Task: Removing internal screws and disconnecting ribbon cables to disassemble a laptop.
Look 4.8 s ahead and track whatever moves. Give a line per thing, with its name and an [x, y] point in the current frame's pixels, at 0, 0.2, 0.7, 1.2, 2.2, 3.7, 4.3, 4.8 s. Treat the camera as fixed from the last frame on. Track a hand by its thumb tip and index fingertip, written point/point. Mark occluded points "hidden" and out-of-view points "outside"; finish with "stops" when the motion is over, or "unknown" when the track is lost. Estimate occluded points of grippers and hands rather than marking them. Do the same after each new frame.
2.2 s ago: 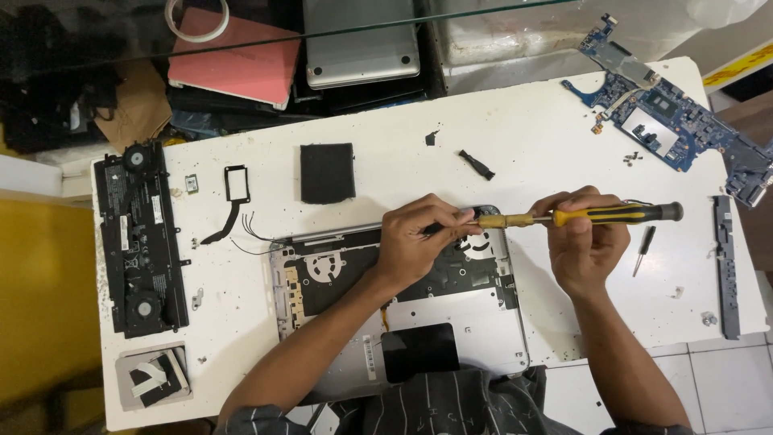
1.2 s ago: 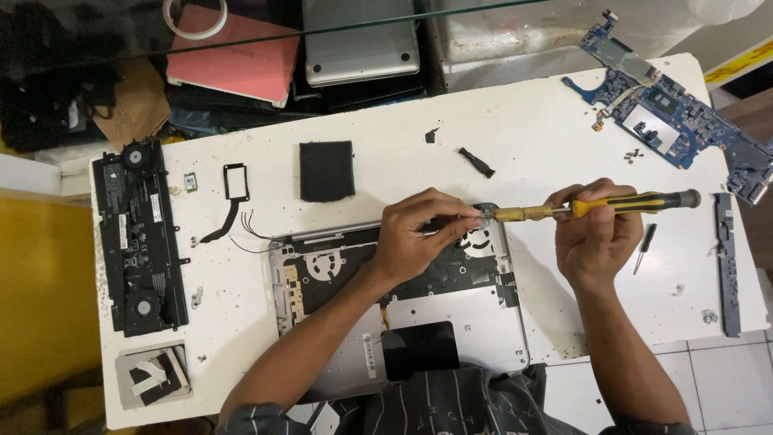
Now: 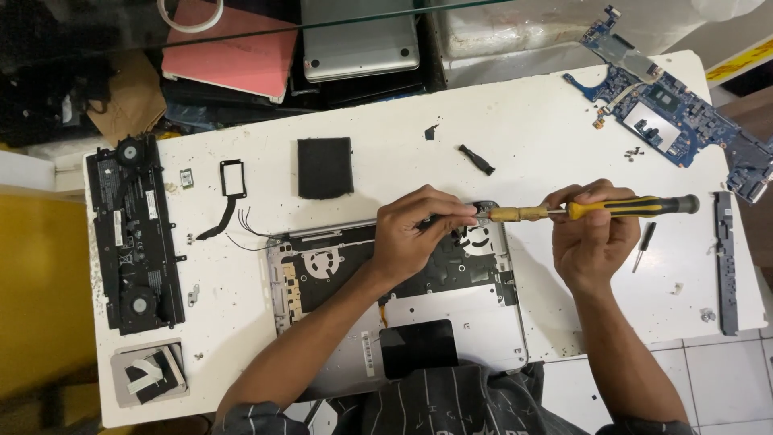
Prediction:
yellow and black screwdriver: [581, 210] [580, 210] [583, 212] [581, 211] [575, 207] [574, 209] [562, 203] [566, 205]
left hand: [474, 226]/[474, 209] [473, 225]/[472, 208] [476, 225]/[474, 208] [476, 226]/[472, 207] [475, 221]/[473, 212] [473, 220]/[473, 217] [472, 224]/[475, 227] [479, 242]/[478, 240]
right hand: [600, 207]/[584, 202] [598, 207]/[583, 203] [603, 212]/[587, 205] [598, 211]/[585, 202] [599, 206]/[577, 198] [596, 209]/[576, 200] [582, 201]/[559, 193] [584, 199]/[560, 194]

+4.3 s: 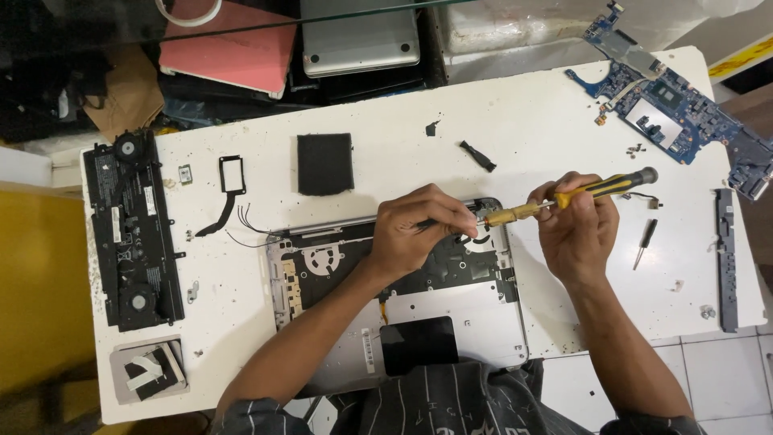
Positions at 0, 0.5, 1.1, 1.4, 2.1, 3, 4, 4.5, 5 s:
yellow and black screwdriver: [565, 199] [569, 201] [573, 198] [592, 197] [557, 216] [552, 218] [572, 218] [569, 222] [566, 214]
black laptop cable: [426, 224] [435, 228] [442, 235] [440, 228] [456, 229] stops
left hand: [475, 220]/[478, 223] [481, 238]/[481, 236] [489, 248]/[490, 235] [489, 246]/[485, 218] [479, 233]/[476, 223] [478, 234]/[475, 222] [483, 225]/[479, 218] stops
right hand: [586, 197]/[561, 189] [587, 195]/[563, 190] [592, 191]/[571, 190] [615, 185]/[594, 189] [545, 219]/[542, 208] [540, 221]/[538, 209] [580, 224]/[559, 208] [574, 226]/[555, 211] [556, 216]/[549, 206]

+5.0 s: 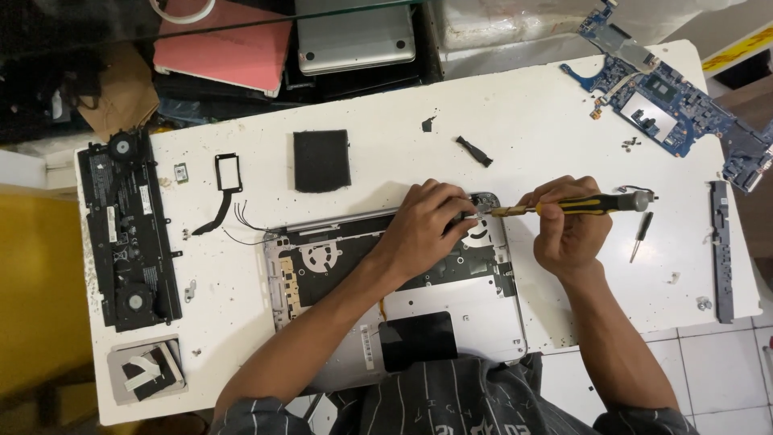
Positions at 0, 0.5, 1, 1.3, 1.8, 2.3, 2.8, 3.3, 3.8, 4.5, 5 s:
yellow and black screwdriver: [562, 207] [552, 206] [553, 205] [552, 205] [552, 206] [547, 211] [520, 199] [535, 201] [544, 199] [535, 193] [532, 197]
left hand: [477, 221]/[473, 211] [476, 222]/[472, 214] [476, 221]/[472, 212] [476, 223]/[472, 213] [475, 225]/[474, 217] [478, 226]/[471, 216] [482, 197]/[492, 183] [537, 223]/[547, 188] [537, 218]/[552, 190] [522, 201]/[536, 210] [513, 219]/[526, 205]
right hand: [552, 209]/[545, 198] [541, 208]/[536, 200] [542, 209]/[538, 200] [539, 208]/[537, 201] [538, 205]/[538, 198] [531, 210]/[532, 204] [500, 207]/[506, 200] [508, 217]/[527, 197] [537, 215]/[573, 196] [570, 211]/[530, 196] [553, 206]/[522, 188]

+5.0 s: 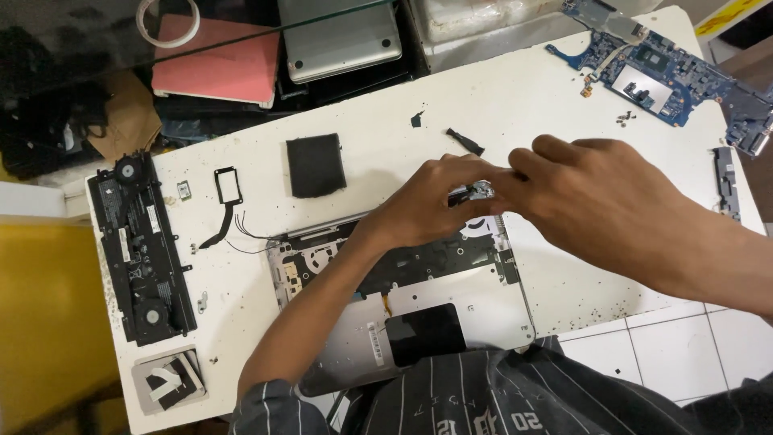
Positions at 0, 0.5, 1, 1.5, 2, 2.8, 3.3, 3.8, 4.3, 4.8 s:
yellow and black screwdriver: [517, 181] [511, 191] [505, 203] hidden hidden [493, 190] [485, 191] [511, 185] [498, 194] [502, 187]
left hand: [498, 204]/[512, 190] [441, 211]/[465, 197] [436, 213]/[467, 200] [439, 211]/[467, 201] [439, 213]/[467, 203] [437, 217]/[466, 204] [447, 219]/[465, 207] stops
right hand: [540, 188]/[507, 173] [531, 202]/[505, 186] [548, 196]/[527, 200] [536, 178]/[537, 215] [528, 172]/[527, 203] [528, 179]/[489, 186] [483, 213]/[478, 188] [505, 196]/[519, 165] [504, 196]/[519, 189] [540, 194]/[504, 178]

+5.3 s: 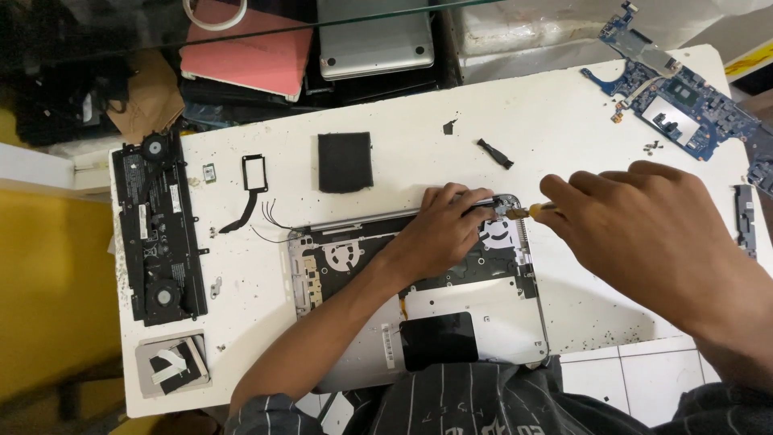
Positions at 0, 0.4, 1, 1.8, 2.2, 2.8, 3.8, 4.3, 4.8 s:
yellow and black screwdriver: [539, 210] [538, 203] [542, 212] [563, 209] [639, 168] [560, 193] stops
black tape strip: [495, 153] [495, 153] [495, 153] [495, 153] [495, 153] [495, 153] [499, 156] [519, 185] [517, 191]
left hand: [476, 230]/[493, 215] [475, 229]/[495, 216] [474, 230]/[491, 217] [472, 230]/[494, 218] [477, 237]/[505, 213] [478, 229]/[500, 215] [471, 216]/[483, 208] [464, 210]/[483, 199] [465, 209]/[479, 202]
right hand: [538, 214]/[571, 203] [541, 213]/[548, 196] [572, 207]/[558, 209] [560, 210]/[573, 199] [644, 197]/[656, 183] [562, 222]/[570, 217] [508, 162]/[505, 151] [517, 201]/[515, 190] [516, 204]/[518, 193]

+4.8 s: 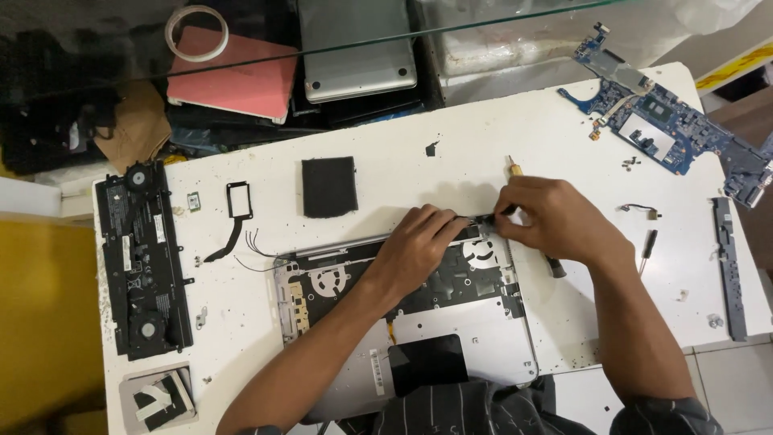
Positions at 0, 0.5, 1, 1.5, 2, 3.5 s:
black tape strip: [496, 216] [483, 222] [483, 219] [477, 224] [477, 223] [456, 237]
left hand: [448, 233]/[461, 227] [441, 233]/[462, 225] [438, 232]/[461, 224] [437, 228]/[457, 222] [438, 227]/[457, 221] [425, 230]/[457, 216]
right hand: [496, 229]/[498, 218] [488, 231]/[495, 221] [490, 217]/[496, 209] [487, 233]/[495, 229] [490, 233]/[503, 228] [474, 253]/[470, 242]

